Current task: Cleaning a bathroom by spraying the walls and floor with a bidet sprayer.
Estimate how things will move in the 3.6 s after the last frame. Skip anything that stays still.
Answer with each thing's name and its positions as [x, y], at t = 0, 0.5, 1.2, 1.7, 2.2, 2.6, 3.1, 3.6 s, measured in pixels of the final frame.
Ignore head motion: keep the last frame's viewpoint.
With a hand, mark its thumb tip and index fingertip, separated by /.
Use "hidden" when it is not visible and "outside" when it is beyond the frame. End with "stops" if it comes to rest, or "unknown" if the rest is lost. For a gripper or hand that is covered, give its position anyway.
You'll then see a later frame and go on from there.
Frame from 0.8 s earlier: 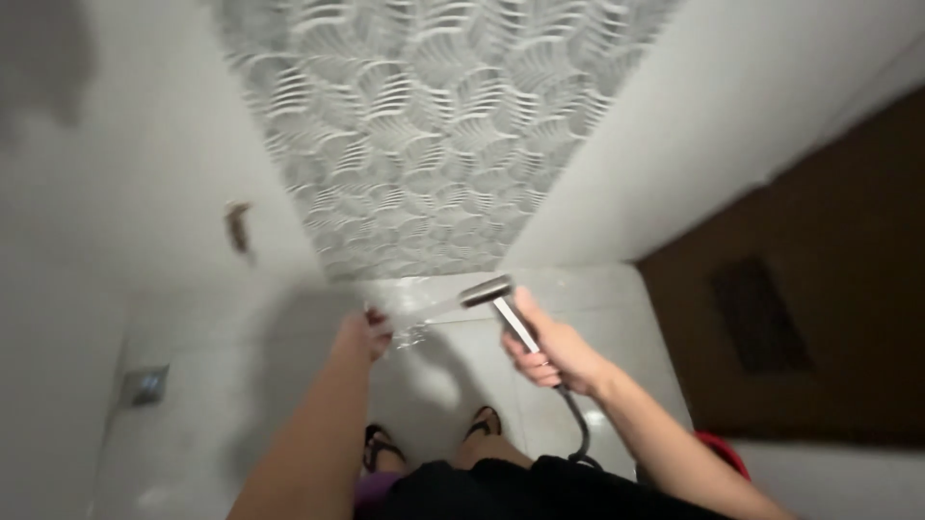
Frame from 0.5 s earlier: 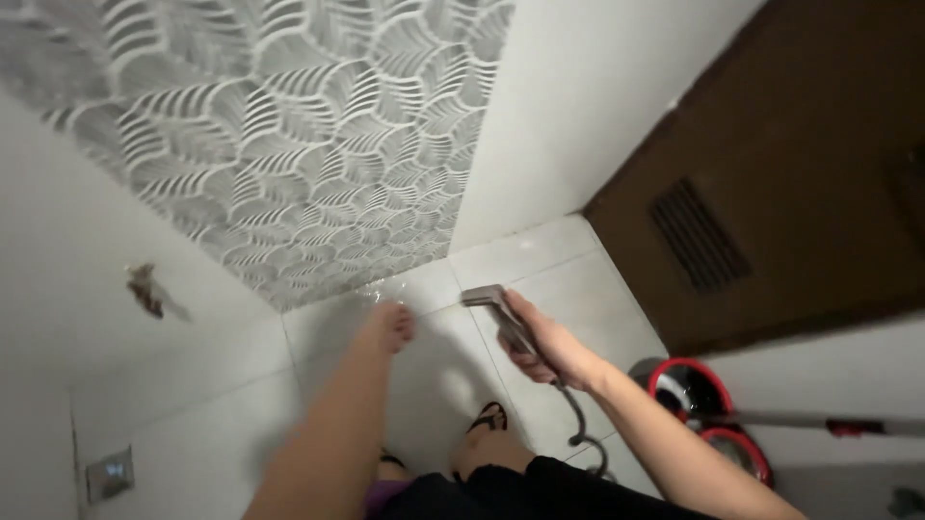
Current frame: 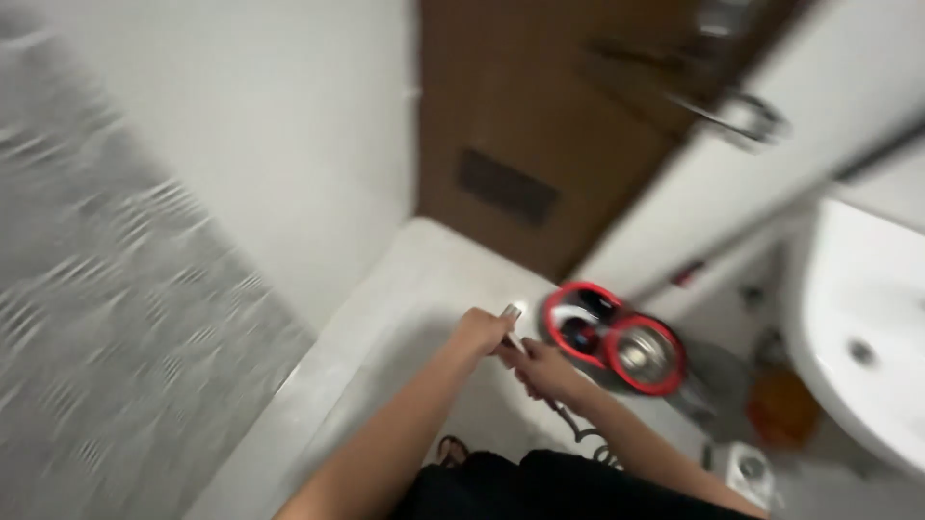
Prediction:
chrome bidet sprayer with hose: [515, 335] [808, 447] outside outside outside outside outside outside
left hand: [517, 311]/[512, 338] [725, 215]/[779, 273] outside outside outside outside outside outside
right hand: [503, 349]/[515, 364] [763, 424]/[771, 430] outside outside outside outside outside outside

